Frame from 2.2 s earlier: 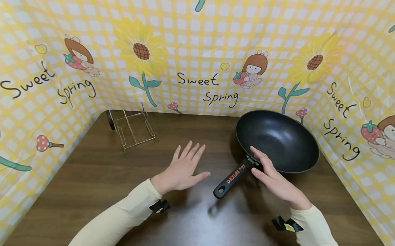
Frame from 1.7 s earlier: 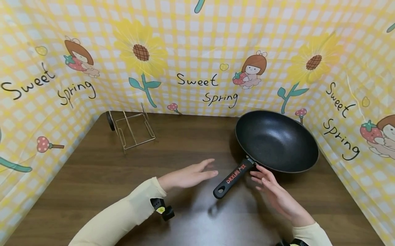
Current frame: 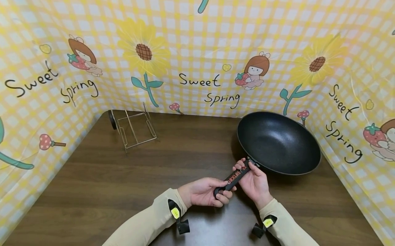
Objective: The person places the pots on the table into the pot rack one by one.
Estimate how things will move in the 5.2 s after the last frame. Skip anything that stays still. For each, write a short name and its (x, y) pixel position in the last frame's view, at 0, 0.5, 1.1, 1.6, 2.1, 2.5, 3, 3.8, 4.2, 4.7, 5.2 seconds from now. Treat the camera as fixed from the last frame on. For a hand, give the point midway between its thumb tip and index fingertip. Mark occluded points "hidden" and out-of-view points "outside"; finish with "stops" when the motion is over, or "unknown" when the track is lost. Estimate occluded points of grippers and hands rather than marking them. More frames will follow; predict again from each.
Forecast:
black wok with long handle: (278, 145) (278, 145) (280, 134) (281, 125) (271, 121) (272, 113) (268, 111) (254, 109) (245, 107) (233, 105) (221, 101)
left hand: (224, 184) (223, 189) (222, 191) (214, 192) (214, 192) (219, 190) (216, 188) (212, 187) (207, 190) (199, 192) (192, 192)
right hand: (239, 159) (238, 162) (236, 161) (231, 161) (227, 160) (228, 157) (224, 156) (215, 154) (208, 155) (200, 155) (191, 154)

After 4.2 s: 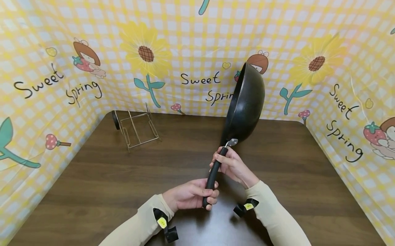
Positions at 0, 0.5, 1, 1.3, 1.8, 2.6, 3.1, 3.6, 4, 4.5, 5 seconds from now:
black wok with long handle: (244, 107) (232, 104) (221, 100) (212, 98) (196, 93) (172, 82) (155, 78) (138, 71) (128, 75) (120, 85) (117, 95)
left hand: (208, 188) (200, 190) (193, 189) (188, 190) (179, 187) (170, 183) (165, 182) (162, 180) (161, 178) (152, 179) (150, 181)
right hand: (209, 153) (201, 154) (192, 153) (185, 152) (174, 149) (158, 145) (149, 145) (142, 145) (139, 145) (131, 148) (130, 153)

